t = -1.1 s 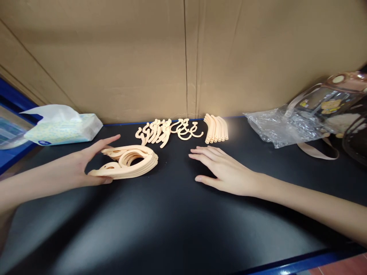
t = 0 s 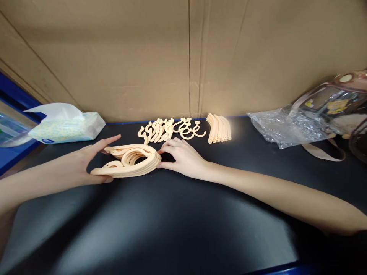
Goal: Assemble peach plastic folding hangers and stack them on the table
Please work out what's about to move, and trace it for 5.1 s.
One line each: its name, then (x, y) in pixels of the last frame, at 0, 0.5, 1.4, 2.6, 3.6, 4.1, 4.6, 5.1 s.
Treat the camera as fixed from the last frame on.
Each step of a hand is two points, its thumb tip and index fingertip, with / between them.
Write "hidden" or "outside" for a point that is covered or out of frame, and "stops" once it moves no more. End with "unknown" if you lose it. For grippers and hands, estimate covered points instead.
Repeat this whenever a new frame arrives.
left hand: (115, 175)/(117, 137) (117, 174)/(117, 137) (119, 175)/(118, 137) (118, 172)/(118, 135) (118, 173)/(120, 137) (120, 175)/(117, 135) (198, 196)/(207, 163) (203, 184)/(206, 163)
right hand: (154, 167)/(157, 155) (156, 166)/(160, 156) (156, 166)/(160, 157) (157, 166)/(158, 154) (156, 165)/(159, 155) (154, 165)/(158, 154) (193, 137)/(190, 133) (227, 122)/(226, 120)

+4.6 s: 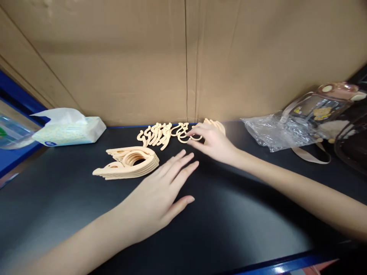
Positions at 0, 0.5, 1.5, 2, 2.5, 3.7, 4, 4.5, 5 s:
peach curved hanger arm: (222, 131) (222, 131) (231, 128) (232, 130) (216, 140) (205, 195) (205, 195) (207, 196) (208, 198)
peach curved hanger arm: (219, 132) (219, 132) (230, 126) (232, 127) (215, 136) (204, 190) stops
left hand: (192, 194)/(201, 164) (197, 185)/(201, 165) unknown
right hand: (188, 141)/(187, 137) (221, 127)/(221, 125) (233, 127)/(234, 131) (230, 129)/(237, 135) (221, 142)/(222, 140) (207, 194)/(207, 192) (207, 195)/(207, 192) (204, 198)/(205, 193) (202, 172)/(201, 168)

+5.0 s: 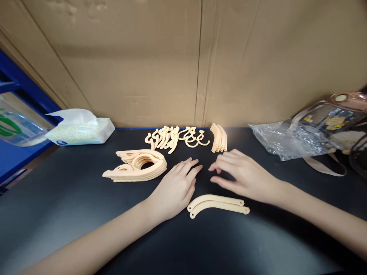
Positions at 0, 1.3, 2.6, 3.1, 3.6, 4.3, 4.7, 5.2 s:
peach plastic hanger hook: (201, 140) (223, 171) stops
peach forked hanger connector: (151, 141) (151, 141) (151, 139) (142, 137) (151, 138) (154, 140) (155, 139) (154, 123)
left hand: (193, 181)/(202, 168) (194, 180)/(202, 167) (157, 137)/(146, 140) (153, 131)/(146, 135) (161, 132)/(156, 137) (158, 137)/(156, 136) (159, 137)/(158, 134) (158, 115)/(156, 120)
right hand: (213, 178)/(212, 174) (223, 176)/(222, 180) (233, 188)/(235, 191) (234, 187)/(236, 190) (234, 187)/(236, 191) (233, 187)/(238, 191) (232, 183)/(234, 187) (234, 181)/(237, 186)

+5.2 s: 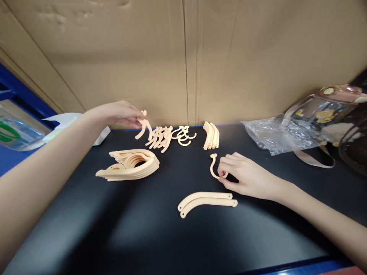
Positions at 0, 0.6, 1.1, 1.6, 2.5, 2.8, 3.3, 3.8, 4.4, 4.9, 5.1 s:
peach curved hanger arm: (207, 202) (207, 202) (207, 202) (207, 202) (207, 202) (207, 202) (207, 202) (207, 202) (207, 202) (207, 202) (213, 212)
peach plastic hanger hook: (212, 170) (213, 172) hidden hidden hidden hidden (212, 171) (213, 171) (216, 156) (207, 158) (207, 158)
peach forked hanger connector: (144, 124) (191, 158) (192, 162) (192, 164) (190, 167) (189, 167) (188, 167) stops
left hand: (148, 116)/(147, 121) (189, 154)/(188, 159) (193, 161)/(190, 163) (193, 165)/(189, 158) (180, 172)/(181, 171) (179, 173)/(181, 172) (183, 175)/(182, 171) (182, 173)/(183, 170) (196, 219)/(186, 212) (195, 216)/(188, 212) (196, 217)/(189, 213)
right hand: (222, 177)/(225, 182) (215, 164)/(217, 168) (199, 170)/(196, 163) (202, 165)/(198, 162) (198, 163)/(198, 166) (198, 163)/(197, 165) (213, 159)/(208, 158) (225, 159)/(220, 163) (204, 167)/(206, 171) (201, 173)/(202, 176) (200, 173)/(202, 175)

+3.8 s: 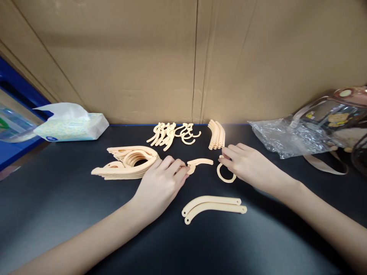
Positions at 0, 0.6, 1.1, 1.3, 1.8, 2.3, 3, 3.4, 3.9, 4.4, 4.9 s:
peach curved hanger arm: (214, 207) (214, 207) (214, 207) (220, 218) (204, 201) (196, 177) (195, 197) (201, 194) (197, 188) (199, 187) (201, 187)
peach plastic hanger hook: (219, 173) (226, 157) (215, 159) (215, 159) (216, 159) (215, 161) (220, 159) (217, 162) (218, 159) (218, 161) (217, 165)
left hand: (187, 174)/(187, 170) (203, 227)/(192, 219) (202, 223)/(194, 218) (202, 224)/(195, 219) (196, 180)/(192, 186) (195, 182)/(194, 186) (206, 203)/(195, 198) (200, 198)/(204, 195) (194, 195)/(202, 193) (196, 195)/(205, 187) (197, 193)/(205, 184)
right hand: (233, 161)/(227, 165) (213, 169)/(214, 173) (209, 175)/(210, 178) (208, 176)/(209, 177) (209, 174)/(209, 177) (210, 176)/(209, 171) (214, 174)/(216, 166) (214, 177)/(206, 154) (216, 174)/(209, 151) (217, 175)/(209, 154) (216, 178)/(207, 152)

